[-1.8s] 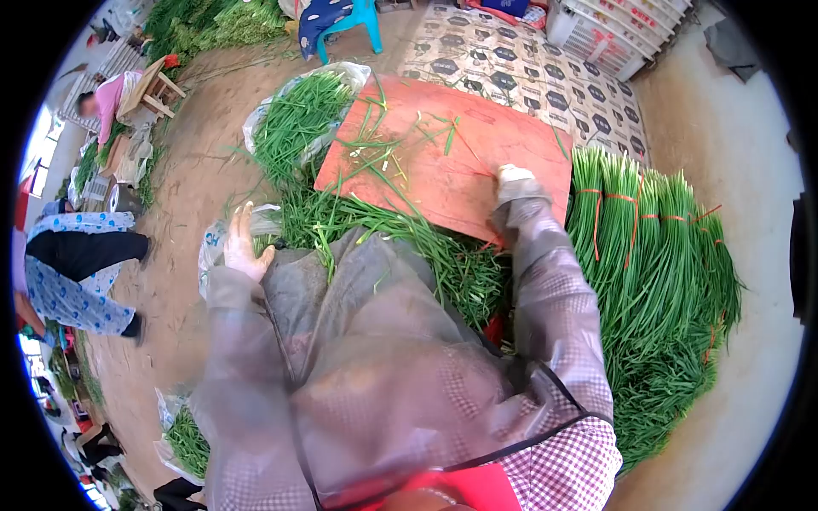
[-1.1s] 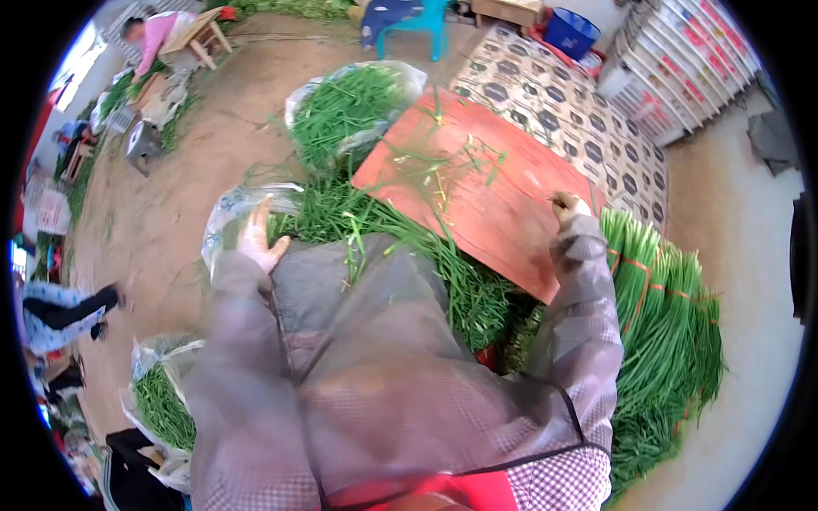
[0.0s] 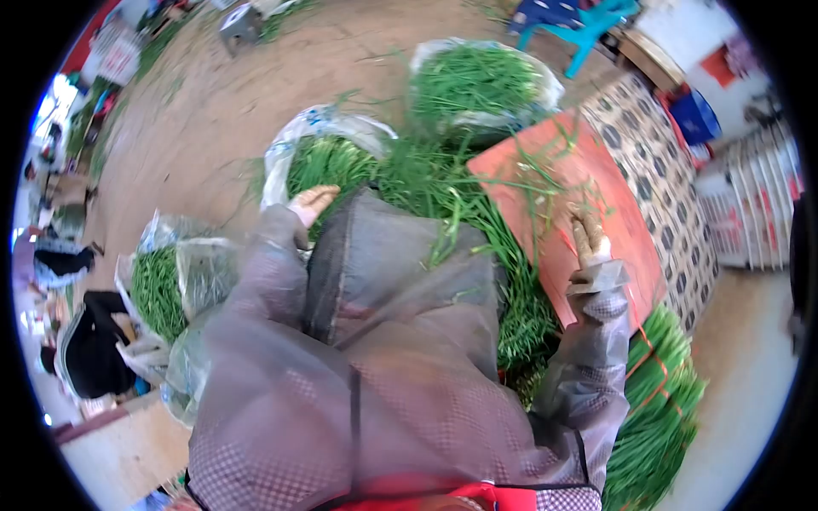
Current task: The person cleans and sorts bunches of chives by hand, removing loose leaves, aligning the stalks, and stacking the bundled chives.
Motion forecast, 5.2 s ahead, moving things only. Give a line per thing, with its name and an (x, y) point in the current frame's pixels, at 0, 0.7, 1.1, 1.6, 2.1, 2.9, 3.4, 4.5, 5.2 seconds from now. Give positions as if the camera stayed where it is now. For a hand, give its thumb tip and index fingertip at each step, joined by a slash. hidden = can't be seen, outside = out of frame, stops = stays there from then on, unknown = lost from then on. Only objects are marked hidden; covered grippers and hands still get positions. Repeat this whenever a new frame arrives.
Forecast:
bunch of green chives: (330, 166) (330, 166) (330, 166) (338, 167) (337, 171) (323, 163) (318, 159) (323, 176) (317, 182)
left hand: (330, 197)/(337, 191) (305, 179)/(303, 170) (324, 171)/(300, 150) (336, 174)/(332, 165) (323, 170)/(304, 143) (315, 175)/(306, 167) (322, 176)/(313, 165) (331, 191)/(317, 170) (306, 186)/(336, 199)
right hand: (577, 228)/(573, 211) (357, 158)/(357, 160) (352, 167)/(365, 176) (354, 182)/(356, 171) (366, 185)/(360, 173) (354, 148)/(359, 156) (335, 128)/(327, 140) (324, 172)/(329, 165) (316, 176)/(318, 169)

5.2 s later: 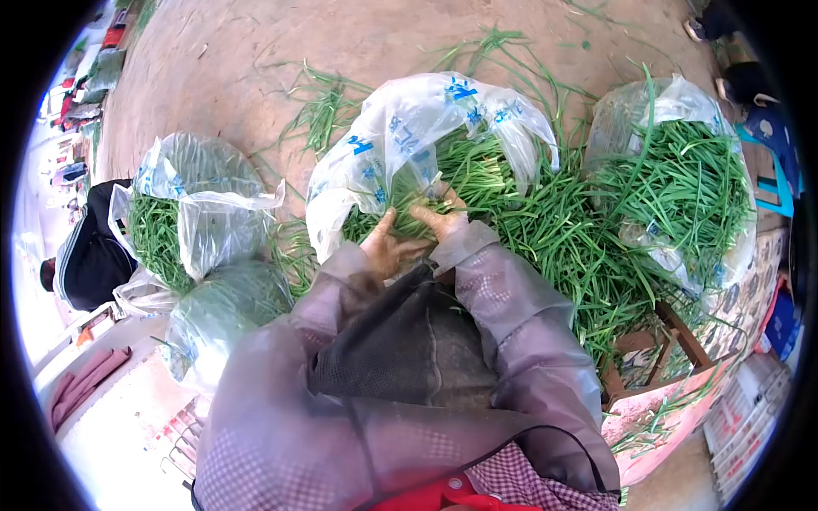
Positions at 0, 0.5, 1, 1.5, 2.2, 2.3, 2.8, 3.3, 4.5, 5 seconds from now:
bunch of green chives: (409, 217) (414, 207) (410, 205) (395, 215) (300, 332) (307, 389) outside outside outside hidden
left hand: (388, 208)/(428, 237) (387, 223)/(392, 236) (405, 237)/(422, 253) (365, 214)/(383, 218) (343, 337)/(382, 333) (348, 377)/(392, 374) outside outside outside unknown
right hand: (412, 210)/(420, 188) (426, 230)/(431, 182) (430, 236)/(427, 195) (382, 249)/(379, 227) (295, 458)/(279, 438) (302, 493)/(289, 483) outside outside outside unknown

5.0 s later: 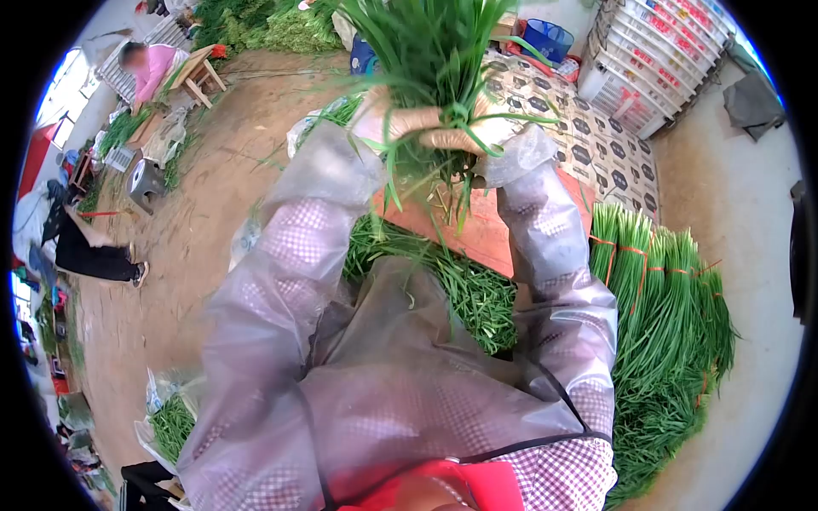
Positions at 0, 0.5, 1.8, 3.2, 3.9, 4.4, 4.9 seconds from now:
bunch of green chives: (432, 89) (435, 110) (266, 285) (274, 288) (268, 311) (254, 330) (248, 338)
left hand: (440, 121)/(444, 94) (446, 108)/(437, 88) (202, 257)/(200, 252) (211, 301)/(216, 300) (199, 301)/(204, 304) (178, 320)/(176, 311) (179, 322)/(179, 314)
right hand: (431, 143)/(433, 84) (430, 123)/(425, 100) (357, 285)/(350, 270) (381, 278)/(372, 267) (356, 339)/(347, 333) (309, 318)/(297, 293) (317, 328)/(292, 286)

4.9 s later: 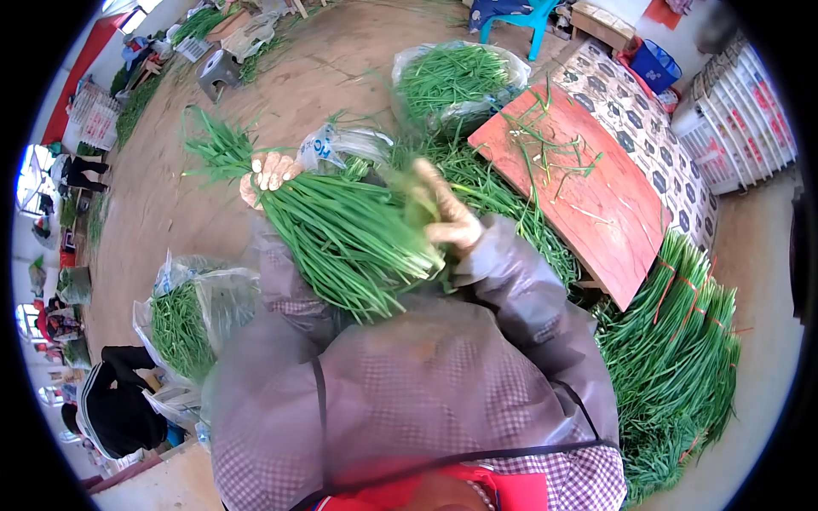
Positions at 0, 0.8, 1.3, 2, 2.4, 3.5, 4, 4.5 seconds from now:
bunch of green chives: (330, 224) (331, 220) (318, 219) (339, 209) (343, 205) (350, 193) (349, 193) (342, 194)
left hand: (250, 183)/(254, 173) (259, 173)/(263, 161) (241, 174)/(244, 162) (263, 162)/(266, 160) (269, 164)/(273, 166) (275, 172)/(278, 174) stops
right hand: (430, 232)/(413, 180) (435, 232)/(416, 159) (510, 213)/(500, 218) (495, 191)/(476, 188) (486, 190)/(479, 196) (458, 175)/(448, 168) (463, 154)/(458, 155) (384, 221)/(381, 197)

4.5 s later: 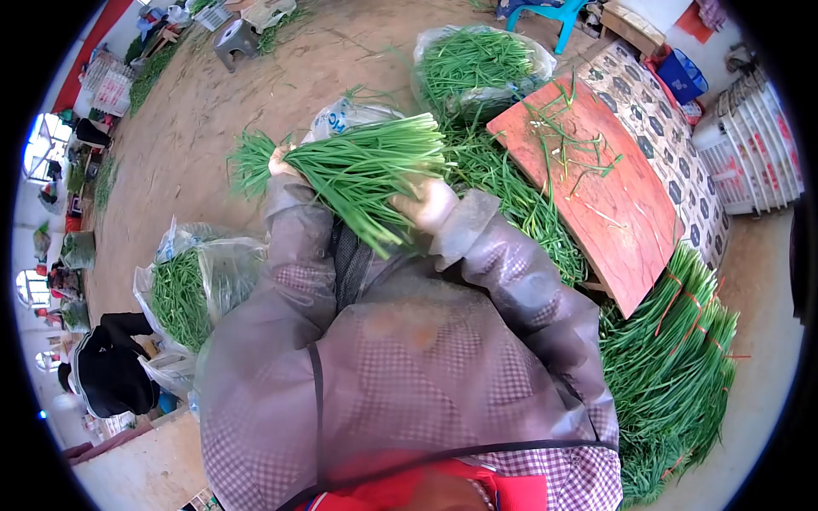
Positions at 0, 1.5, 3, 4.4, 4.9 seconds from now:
bunch of green chives: (351, 170) (356, 168) (335, 178) (332, 183) (311, 201)
left hand: (283, 146)/(290, 147) (285, 161)/(300, 151) (241, 156)/(247, 139) (242, 153)/(246, 140) (219, 174)/(220, 161)
right hand: (392, 202)/(391, 176) (502, 231)/(503, 229) (403, 200)/(412, 163) (466, 256)/(457, 244) (453, 204)/(442, 169)

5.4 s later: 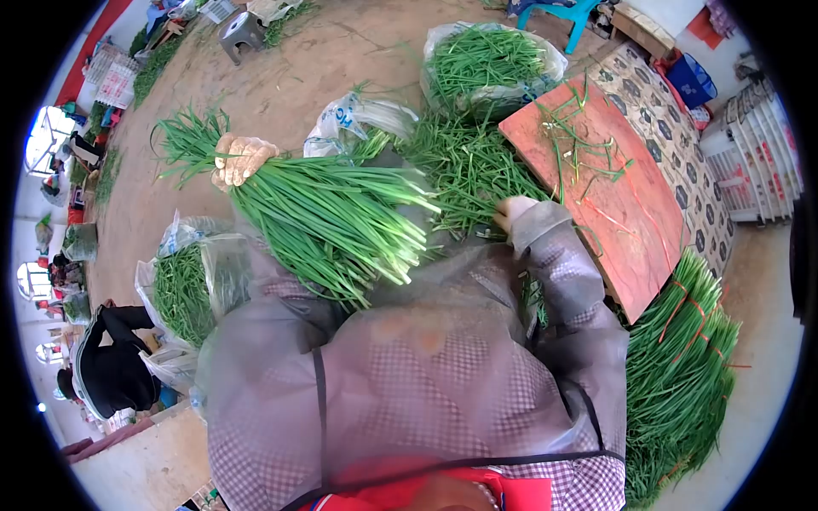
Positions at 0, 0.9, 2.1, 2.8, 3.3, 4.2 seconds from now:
bunch of green chives: (313, 207) hidden (336, 207) (327, 202) (330, 198) (334, 195)
right hand: (487, 222)/(489, 214) (421, 183)/(405, 137) (444, 207)/(434, 195) (424, 227)/(419, 198) (424, 207)/(420, 208) (428, 183)/(429, 176)

